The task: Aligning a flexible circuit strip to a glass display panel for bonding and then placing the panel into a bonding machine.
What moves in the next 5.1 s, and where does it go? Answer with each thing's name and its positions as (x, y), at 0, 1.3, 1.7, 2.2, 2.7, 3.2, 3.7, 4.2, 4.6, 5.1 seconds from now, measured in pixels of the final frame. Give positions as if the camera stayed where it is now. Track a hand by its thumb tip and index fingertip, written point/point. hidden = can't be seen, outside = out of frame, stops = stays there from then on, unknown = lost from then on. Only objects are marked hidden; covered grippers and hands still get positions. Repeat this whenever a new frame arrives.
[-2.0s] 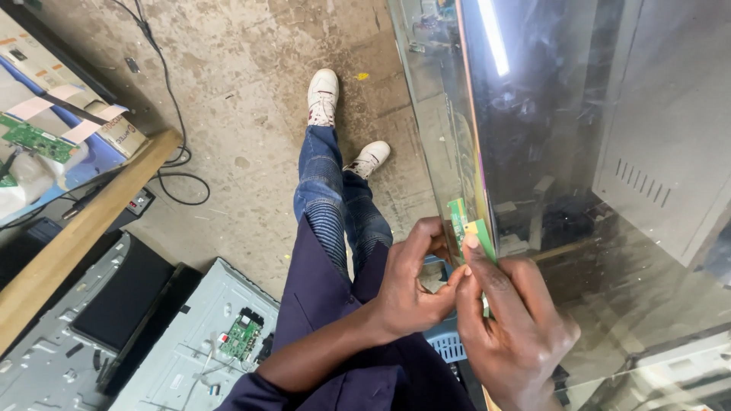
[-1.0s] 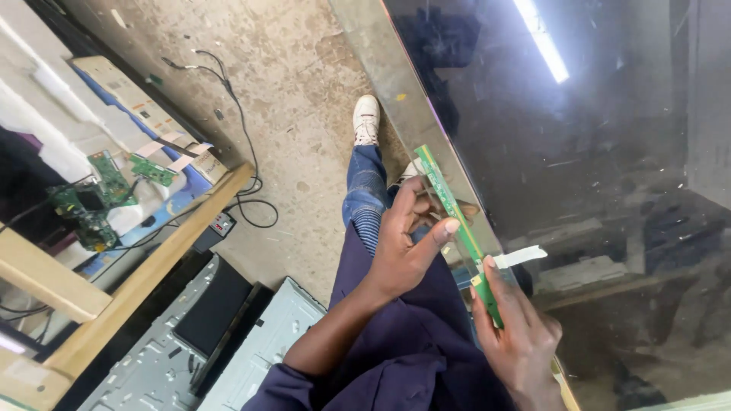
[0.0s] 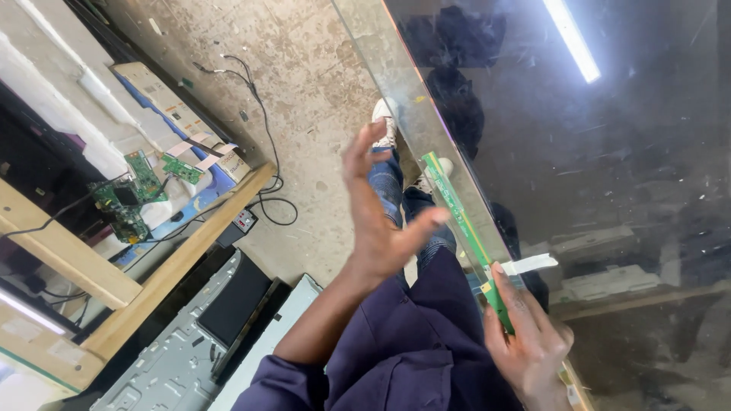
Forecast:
black glass display panel with circuit strip: (600, 188) (600, 188) (600, 188) (600, 188) (600, 188) (600, 188) (600, 188) (698, 130) (681, 129) (700, 132)
green and yellow hand tool: (500, 308) (513, 309) (515, 312) outside outside outside outside outside outside outside
left hand: (447, 213)/(364, 129) (384, 229)/(387, 226) (377, 241)/(367, 223) (384, 279)/(372, 248) (398, 313)/(392, 280) (367, 321)/(372, 297) (345, 324)/(357, 295) (642, 325)/(684, 255) (650, 303)/(683, 227) (704, 278)/outside
right hand: (503, 294)/(498, 271) (501, 296)/(516, 274) (503, 301)/(520, 277) (544, 409)/(549, 375) outside outside outside outside outside outside

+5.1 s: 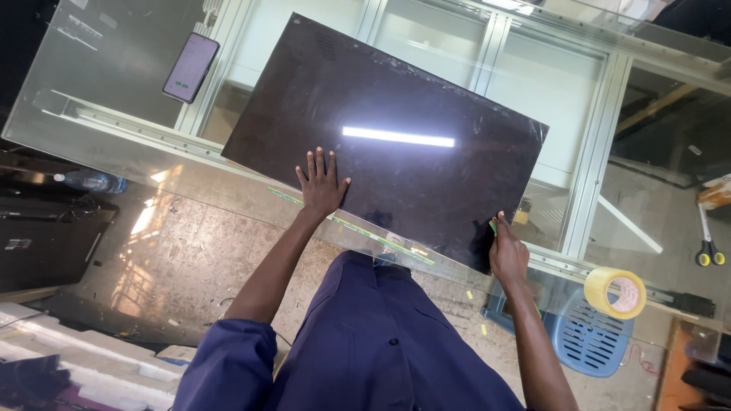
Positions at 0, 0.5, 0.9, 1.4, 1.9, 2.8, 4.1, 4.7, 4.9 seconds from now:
black glass display panel with circuit strip: (386, 143) (403, 138) (417, 129) (420, 132) (420, 135) (410, 135) (394, 136) stops
green and yellow hand tool: (493, 227) (479, 245) (463, 252) (524, 208) (507, 232) (469, 344) (463, 152) (456, 180) (497, 246)
left hand: (351, 178)/(332, 155) (360, 149)/(350, 123) (374, 124)/(368, 97) (450, 247)/(444, 210) (433, 251)/(428, 218) (370, 243)/(377, 210) (359, 218)/(342, 193) (337, 197)/(326, 171) (332, 179)/(322, 154)
right hand: (499, 239)/(493, 220) (482, 258)/(476, 239) (467, 265)/(459, 245) (530, 217)/(527, 196) (515, 237)/(514, 217) (444, 292)/(441, 264) (473, 159)/(468, 136) (465, 185)/(459, 165) (463, 200)/(454, 180)

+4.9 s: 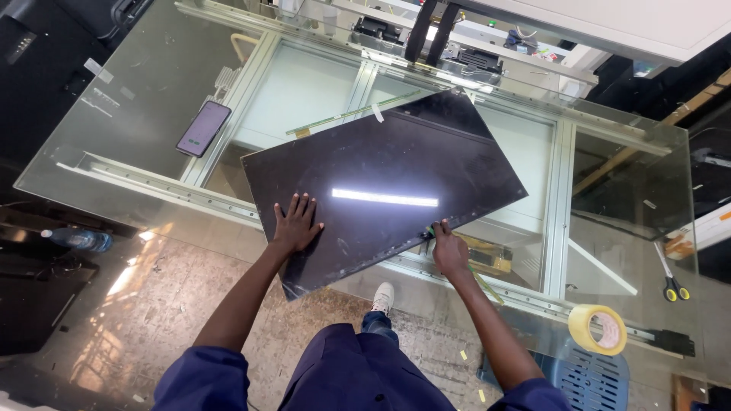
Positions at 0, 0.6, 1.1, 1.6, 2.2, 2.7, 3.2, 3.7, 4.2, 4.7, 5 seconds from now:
black glass display panel with circuit strip: (380, 186) (391, 168) (390, 147) (386, 124) (388, 131) stops
green and yellow hand tool: (475, 275) (417, 239) (399, 216) (384, 191) (385, 218) (358, 232) (340, 235) (333, 241) (333, 241) hidden hidden
smartphone: (203, 128) (203, 128) (203, 128) (203, 128) (203, 128) (204, 120) (319, 212) (510, 376) outside outside outside
left hand: (323, 223)/(315, 201) (331, 166)/(324, 148) (328, 128)/(322, 110) (321, 98)/(319, 81) (220, 122)/(189, 97) (204, 135)/(174, 113) (304, 227)/(300, 203) (491, 406)/(508, 363) outside outside outside
right hand: (443, 240)/(434, 224) (428, 241)/(418, 219) (403, 214)/(397, 192) (379, 184)/(375, 163) (364, 205)/(367, 190) (325, 207)/(324, 182) (309, 243)/(323, 209) outside/(516, 372) outside outside outside

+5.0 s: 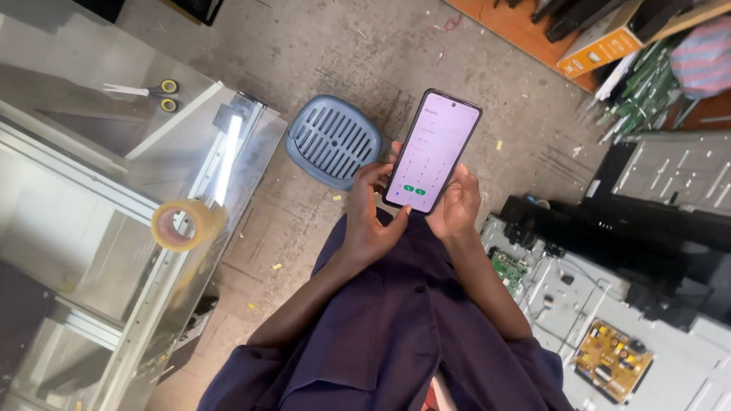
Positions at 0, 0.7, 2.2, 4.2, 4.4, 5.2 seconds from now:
smartphone: (432, 151) outside outside outside outside outside
left hand: (406, 203)/(389, 167) outside outside outside outside outside
right hand: (466, 167)/(420, 138) outside outside outside outside outside

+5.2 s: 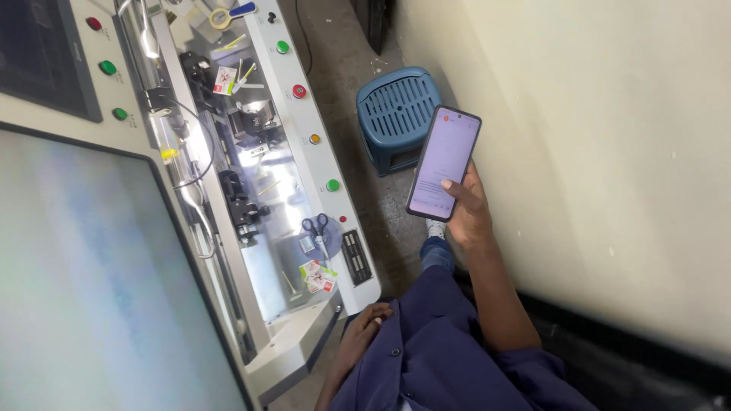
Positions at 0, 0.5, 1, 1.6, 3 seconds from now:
smartphone: (443, 163) (432, 81) (382, 38) (318, 56) (322, 132)
left hand: (379, 318)/(388, 308) (416, 258)/(417, 249) (380, 193)/(382, 188) (333, 177)/(338, 176) (345, 129)/(324, 149)
right hand: (443, 183)/(449, 145) (453, 36)/(427, 47) outside/(379, 8) (309, 21)/(297, 47) (303, 110)/(301, 135)

